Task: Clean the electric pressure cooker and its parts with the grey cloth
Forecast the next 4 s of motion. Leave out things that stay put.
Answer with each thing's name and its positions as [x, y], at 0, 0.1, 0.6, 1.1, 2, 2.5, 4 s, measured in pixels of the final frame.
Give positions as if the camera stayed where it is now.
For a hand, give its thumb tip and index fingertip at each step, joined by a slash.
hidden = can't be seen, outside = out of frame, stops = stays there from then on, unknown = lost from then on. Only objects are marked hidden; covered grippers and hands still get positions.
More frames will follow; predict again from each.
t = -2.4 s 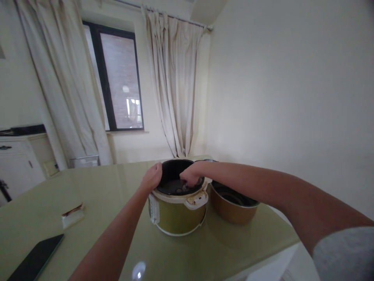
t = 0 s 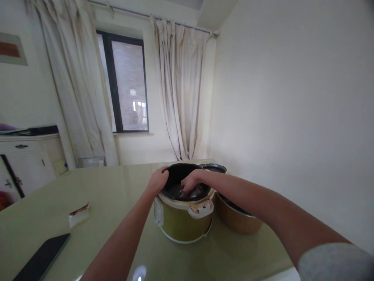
grey patterned cloth: [192, 192] [183, 191] [195, 184] [178, 192] [186, 181] hidden hidden
left hand: [166, 172]/[170, 167] [166, 170]/[170, 168] [166, 170]/[170, 169] [164, 164]/[170, 171] stops
right hand: [182, 198]/[183, 196] [173, 195]/[171, 193] [192, 182]/[188, 182] [166, 187]/[165, 185] [184, 177]/[183, 178] unknown

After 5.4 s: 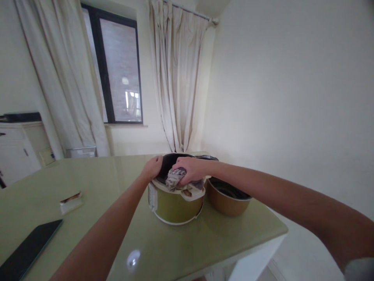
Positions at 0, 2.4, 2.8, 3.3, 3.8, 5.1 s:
grey patterned cloth: [180, 179] [187, 181] [173, 169] [176, 181] [189, 180] [170, 178]
right hand: [176, 186]/[171, 177] [178, 185]/[177, 183] [173, 166]/[173, 168] [168, 181]/[166, 181] [187, 182]/[187, 181] [162, 172]/[162, 172]

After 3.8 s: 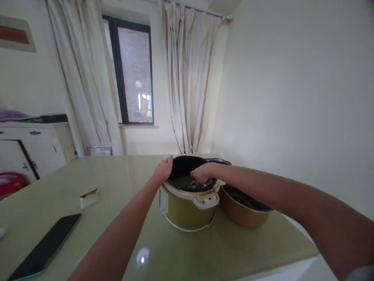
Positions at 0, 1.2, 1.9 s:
grey patterned cloth: [200, 184] [181, 181] hidden
right hand: [198, 187]/[198, 185] [172, 175]/[172, 174] unknown

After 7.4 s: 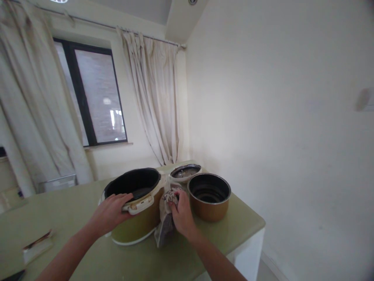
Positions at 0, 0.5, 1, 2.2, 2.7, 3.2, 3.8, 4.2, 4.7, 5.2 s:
copper-coloured inner pot: [209, 197] [209, 195] [217, 194] [127, 177] [130, 183] [128, 184] [117, 191] [117, 191] [117, 191] hidden
white pressure cooker lid: [185, 173] [185, 173] [185, 173] [185, 173] [188, 172] [191, 171] [192, 179] [151, 147] [135, 173] [134, 181]
left hand: [131, 211]/[134, 199] [202, 224]/[204, 203] [212, 207]/[212, 206] [123, 186]/[128, 181] [131, 193]/[134, 195] [139, 196]/[139, 197] [164, 175]/[163, 169] [125, 163]/[115, 147] [103, 191]/[114, 179] [97, 202]/[114, 190]
right hand: [171, 202]/[172, 194] [183, 225]/[183, 208] [185, 230]/[181, 219] [191, 186]/[193, 186] unknown

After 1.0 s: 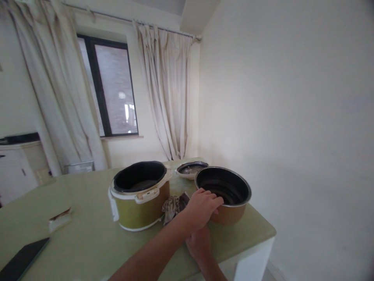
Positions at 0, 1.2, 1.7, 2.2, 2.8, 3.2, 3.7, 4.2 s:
copper-coloured inner pot: [224, 194] [135, 167] [138, 173] [135, 174] [124, 179] [124, 179] [124, 179] hidden
white pressure cooker lid: [192, 169] [192, 169] [195, 168] [198, 167] [199, 175] [159, 140] [143, 164] [142, 171]
left hand: [218, 207]/[218, 206] [131, 175]/[136, 171] [138, 183]/[141, 185] [146, 187]/[146, 187] [170, 168]/[170, 162] [134, 153]/[125, 137] [113, 178]/[123, 167] [108, 187]/[122, 178]
right hand: [188, 224]/[185, 213] [197, 182]/[199, 182] unknown

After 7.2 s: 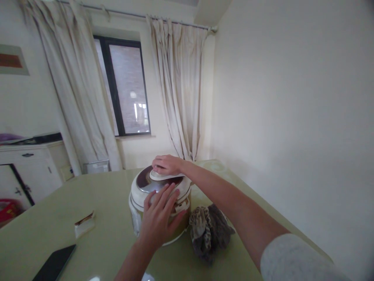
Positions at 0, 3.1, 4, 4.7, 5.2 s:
green pressure cooker body: [162, 217] [218, 188] [216, 190] [211, 190] [212, 188]
white pressure cooker lid: [161, 183] [217, 163] stops
right hand: [154, 170]/[154, 171] [243, 177]/[241, 174] [212, 153]/[215, 151] [219, 182]/[216, 170] [221, 193]/[217, 178]

